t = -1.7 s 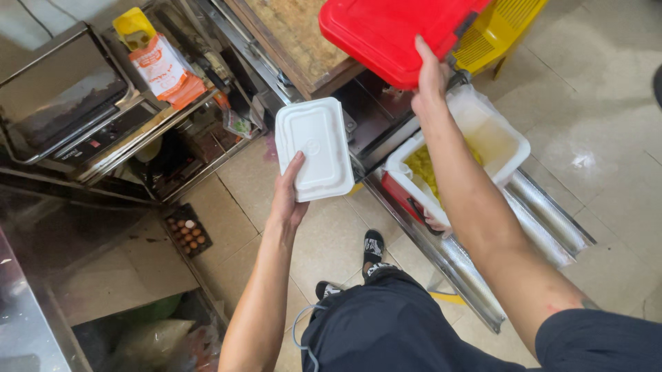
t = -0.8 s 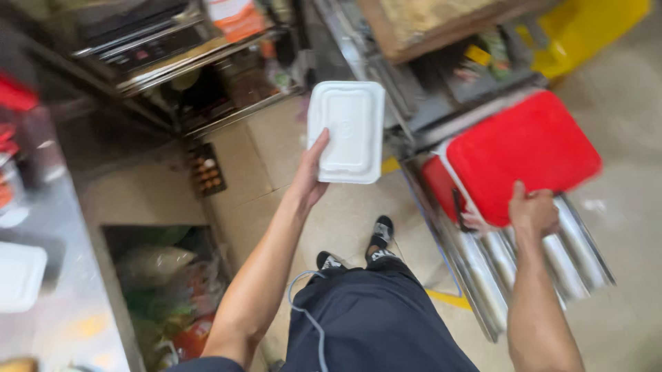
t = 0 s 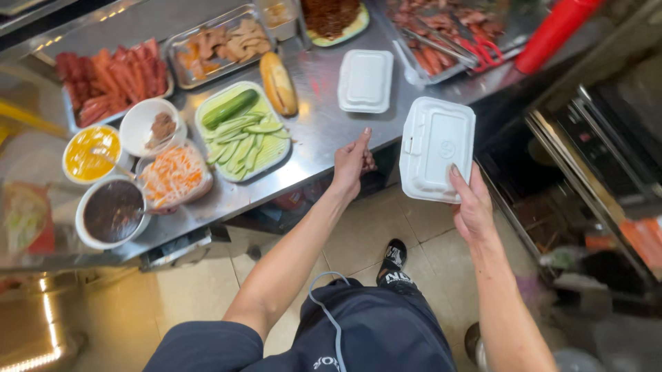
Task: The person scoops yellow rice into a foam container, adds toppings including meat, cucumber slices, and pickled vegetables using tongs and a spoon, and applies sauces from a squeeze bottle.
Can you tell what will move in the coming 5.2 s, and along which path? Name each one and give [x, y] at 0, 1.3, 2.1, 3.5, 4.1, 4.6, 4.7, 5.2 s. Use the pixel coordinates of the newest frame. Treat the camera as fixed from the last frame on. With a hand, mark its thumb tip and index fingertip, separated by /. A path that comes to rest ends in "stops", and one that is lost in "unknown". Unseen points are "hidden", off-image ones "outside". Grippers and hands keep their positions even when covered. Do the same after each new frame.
white foam container with yellow rice: [438, 150] [103, 136] [60, 166] [65, 123] [52, 121] [55, 123] [55, 125] [65, 124]
metal pâté spoon: hidden hidden [107, 104] [50, 90] [30, 67] [14, 78] [20, 69] [36, 112]
left hand: [369, 132]/[366, 155] [54, 193]/[81, 153] [39, 198]/[58, 176] [53, 156]/[72, 146] [38, 157]/[58, 136] [42, 157]/[63, 138] [40, 161]/[62, 141] [40, 154]/[67, 132]
right hand: [453, 171]/[454, 151] [142, 119]/[142, 129] [119, 99]/[123, 96] [120, 111]/[104, 104] [84, 54]/[93, 64] [81, 75]/[84, 80] [83, 62]/[89, 67] [121, 117]/[102, 116]

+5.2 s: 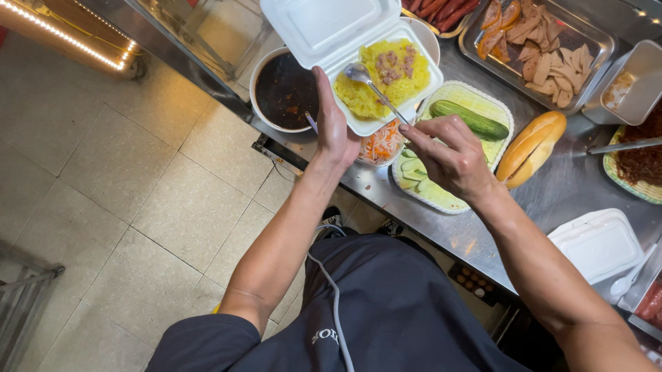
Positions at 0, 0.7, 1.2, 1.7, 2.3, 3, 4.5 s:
white foam container with yellow rice: [360, 57] [355, 77] [624, 197] outside [631, 265] [619, 272] [589, 243]
metal pâté spoon: [385, 101] [438, 83] [437, 69] stops
left hand: [313, 71]/[347, 52] [297, 91]/[330, 67] [533, 153]/[569, 160] [640, 249]/[653, 264] [584, 228]/[597, 243] [574, 230]/[584, 236] [512, 197]/[523, 204]
right hand: [418, 142]/[409, 128] [438, 82]/[438, 71] [644, 254]/[642, 241] outside outside outside outside

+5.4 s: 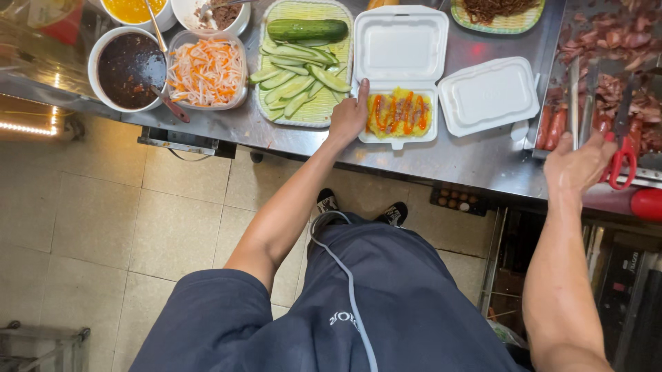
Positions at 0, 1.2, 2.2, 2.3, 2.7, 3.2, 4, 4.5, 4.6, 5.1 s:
metal tongs: [581, 103] [581, 103] [583, 110] [583, 110] [583, 110] [583, 110] [583, 110] [608, 105] [615, 78] outside
red-handled scissors: [621, 145] [621, 145] [617, 121] [615, 126] [541, 146] [429, 160] [589, 123] [610, 141] stops
cucumber slice: hidden hidden [323, 73] [324, 68] [346, 69] [404, 103] [408, 107] stops
left hand: [366, 86]/[359, 120] [310, 81]/[313, 67] [311, 74]/[306, 66] [307, 70]/[305, 64] [332, 67]/[335, 64] [390, 101]/[389, 105] [367, 102]/[357, 111] [427, 63]/[427, 72] [404, 53]/[407, 64] [311, 36]/[321, 45]
right hand: [567, 141]/[588, 137] [556, 145]/[564, 132] [605, 153]/[636, 130] [598, 156]/[625, 139] [525, 157]/[535, 142] [432, 156]/[414, 167] [579, 133]/[611, 126] [583, 130]/[608, 139] [584, 118]/[601, 124] outside

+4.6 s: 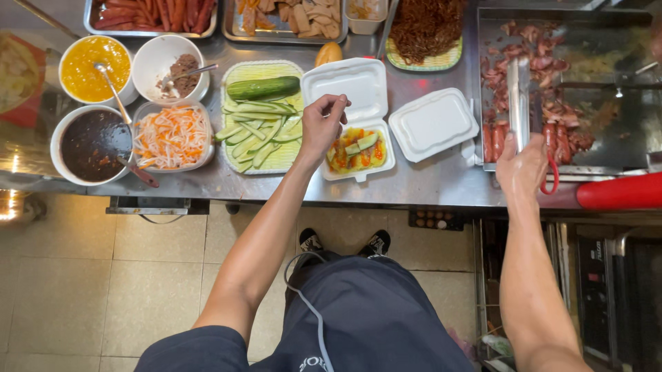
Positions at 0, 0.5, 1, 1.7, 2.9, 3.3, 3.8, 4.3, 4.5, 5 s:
metal tongs: [519, 103] [289, 31] [286, 35] [329, 126] [294, 50] [379, 141] [284, 116] [161, 128] [148, 119] [166, 127]
slice of pork roll: hidden hidden [272, 23] [320, 145] stops
orange-edged slice of pork roll: hidden hidden hidden hidden [272, 43] [348, 137] [333, 144] stops
left hand: [344, 96]/[349, 105] [259, 88]/[270, 95] [259, 94]/[270, 100] [275, 95]/[287, 102] [273, 99]/[285, 104] [305, 98]/[315, 105] [224, 101]/[241, 107] [86, 154]/[116, 163] [97, 153]/[122, 160] [117, 136]/[139, 144]
right hand: [510, 136]/[524, 139] [315, 48]/[319, 35] [322, 48]/[330, 35] [380, 147]/[386, 130] [351, 70]/[352, 52] [413, 161]/[419, 144] [332, 128]/[334, 110] [215, 124]/[208, 114] [202, 115]/[197, 99] [215, 125]/[212, 109]

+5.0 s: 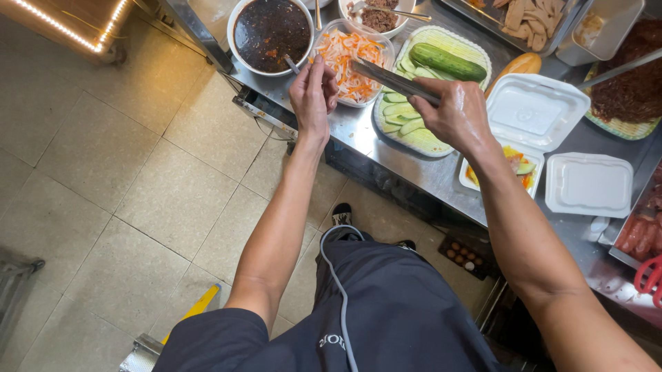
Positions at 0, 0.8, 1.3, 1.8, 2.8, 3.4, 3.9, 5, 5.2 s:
metal tongs: [398, 83] [557, 184] [566, 215] [576, 218] [598, 167] outside outside outside outside
bunch of pickled carrot and radish: [346, 64] [497, 140] [497, 168] [516, 177] stops
left hand: [317, 59]/[329, 77] [439, 80]/[441, 100] [485, 103]/[483, 123] [492, 111]/[489, 128] [508, 136]/[508, 150] [402, 55]/[413, 69] [389, 32]/[401, 46] [385, 25]/[396, 38] [389, 23]/[401, 38]
right hand: [412, 98]/[416, 80] [574, 210]/[584, 191] [578, 241]/[591, 229] [580, 245]/[595, 231] [610, 195]/[624, 178] outside outside outside outside

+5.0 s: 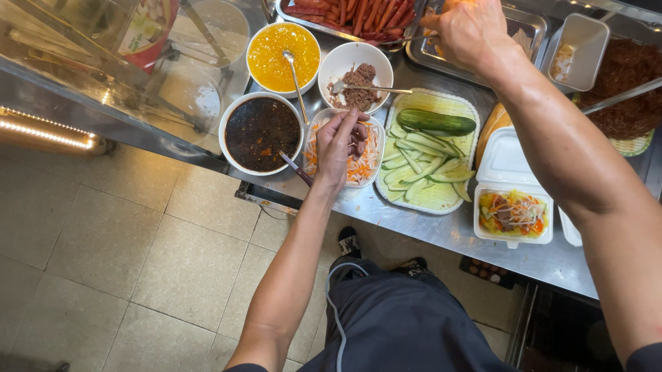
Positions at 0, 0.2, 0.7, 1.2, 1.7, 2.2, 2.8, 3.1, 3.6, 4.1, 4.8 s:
white foam container with yellow rice: [513, 191] [513, 191] [513, 191] [513, 191] [513, 191] [513, 191] [513, 191] [513, 191] [513, 191] [522, 189] [517, 160]
metal tongs: [422, 26] [413, 32] [556, 159] outside outside stops
red-handled scissors: outside outside outside outside outside outside [544, 272] [556, 292] [544, 279] [576, 236] [598, 242]
red sausage strips: hidden [384, 36] [476, 144] [544, 210] [541, 207] [541, 210] [530, 206] [529, 200] [530, 208] stops
left hand: [353, 113]/[366, 120] [357, 111]/[371, 119] [464, 129]/[459, 103] [539, 204]/[535, 199] [538, 208]/[532, 198] [534, 204]/[530, 197] [520, 201]/[516, 199] [522, 193]/[520, 193] [516, 200]/[511, 184] [483, 196]/[471, 204] [478, 176]/[485, 168]
right hand: [436, 36]/[424, 23] [437, 38]/[428, 20] [598, 185]/[596, 156] outside outside outside [563, 273]/[522, 272] [577, 298]/[530, 294] [561, 287]/[524, 284] [563, 238]/[570, 233] [588, 246]/[588, 233]

